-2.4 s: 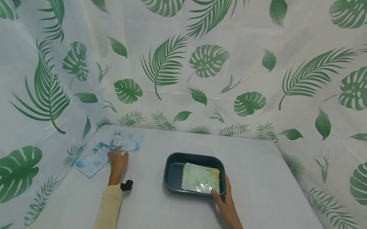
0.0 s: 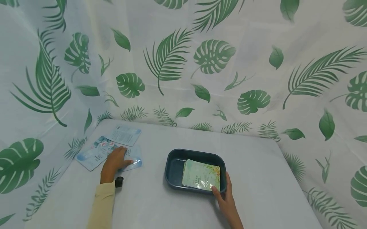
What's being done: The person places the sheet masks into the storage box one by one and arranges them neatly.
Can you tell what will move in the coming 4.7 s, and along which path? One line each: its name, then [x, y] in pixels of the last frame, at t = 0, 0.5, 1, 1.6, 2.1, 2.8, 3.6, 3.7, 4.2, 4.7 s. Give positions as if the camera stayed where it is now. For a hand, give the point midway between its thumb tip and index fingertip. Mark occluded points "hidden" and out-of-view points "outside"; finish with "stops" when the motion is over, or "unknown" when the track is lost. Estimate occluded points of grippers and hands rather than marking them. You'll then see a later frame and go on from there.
blue floral sheet mask packet: [126, 159] [129, 170] [131, 175] [152, 164] [183, 165] [197, 170] [202, 176] stops
left hand: [135, 155] [134, 159] [140, 153] [158, 146] [181, 149] [190, 161] [192, 167] [192, 168] [193, 169] [194, 172]

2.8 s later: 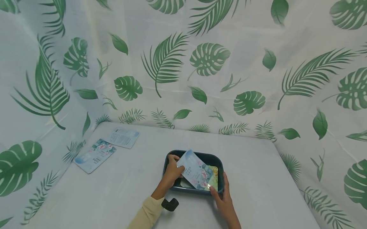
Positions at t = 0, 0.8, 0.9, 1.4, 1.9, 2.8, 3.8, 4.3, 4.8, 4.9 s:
blue floral sheet mask packet: [195, 170] [200, 176] stops
left hand: [187, 162] [190, 167] [190, 168] [191, 170] [192, 173] [166, 155] [136, 150] [127, 149] [124, 144] [124, 143]

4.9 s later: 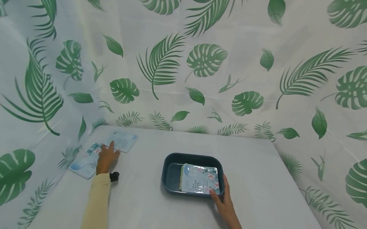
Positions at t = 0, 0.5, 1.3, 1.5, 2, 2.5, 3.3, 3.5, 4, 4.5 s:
pale blue sheet mask packet with printed text: [121, 141] [121, 141] [123, 142] [124, 142] [124, 142] [126, 149] [143, 157] [155, 163] [176, 173] [191, 177]
left hand: [121, 146] [121, 145] [113, 145] [113, 145] [115, 144] [124, 151] [140, 159] [151, 163] [174, 167] [186, 170]

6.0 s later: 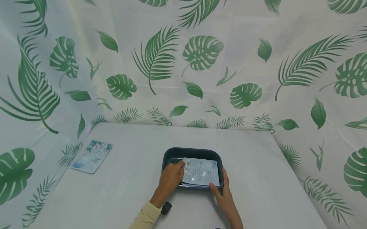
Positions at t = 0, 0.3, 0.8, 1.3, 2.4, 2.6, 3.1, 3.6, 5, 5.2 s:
blue floral sheet mask packet: [92, 156] [92, 156] [92, 156] [92, 156] [98, 157] [105, 159] [124, 167] [135, 165] [167, 167] [173, 166]
left hand: [190, 165] [190, 165] [175, 159] [126, 158] [103, 159] [108, 160] [125, 164] [135, 155] [165, 153] [170, 152]

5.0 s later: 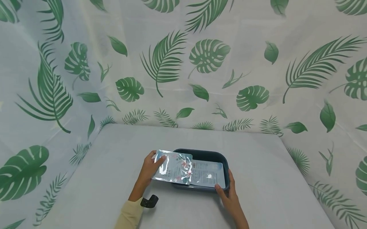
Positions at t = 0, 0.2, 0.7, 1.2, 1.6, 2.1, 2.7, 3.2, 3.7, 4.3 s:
blue floral sheet mask packet: [173, 167] [179, 167] [189, 165] [197, 166] [197, 167] [197, 169] [198, 171] [203, 173] [206, 174] [206, 174]
left hand: [171, 154] [176, 153] [183, 151] [190, 152] [190, 153] [191, 154] [191, 157] [195, 161] [195, 163] [197, 164]

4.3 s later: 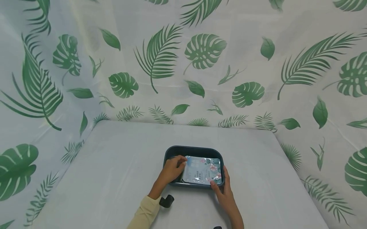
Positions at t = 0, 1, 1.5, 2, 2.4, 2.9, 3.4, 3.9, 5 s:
left hand: [192, 161] [190, 160] [189, 159] [189, 161] [188, 159] [189, 161] [187, 164] [181, 180] unknown

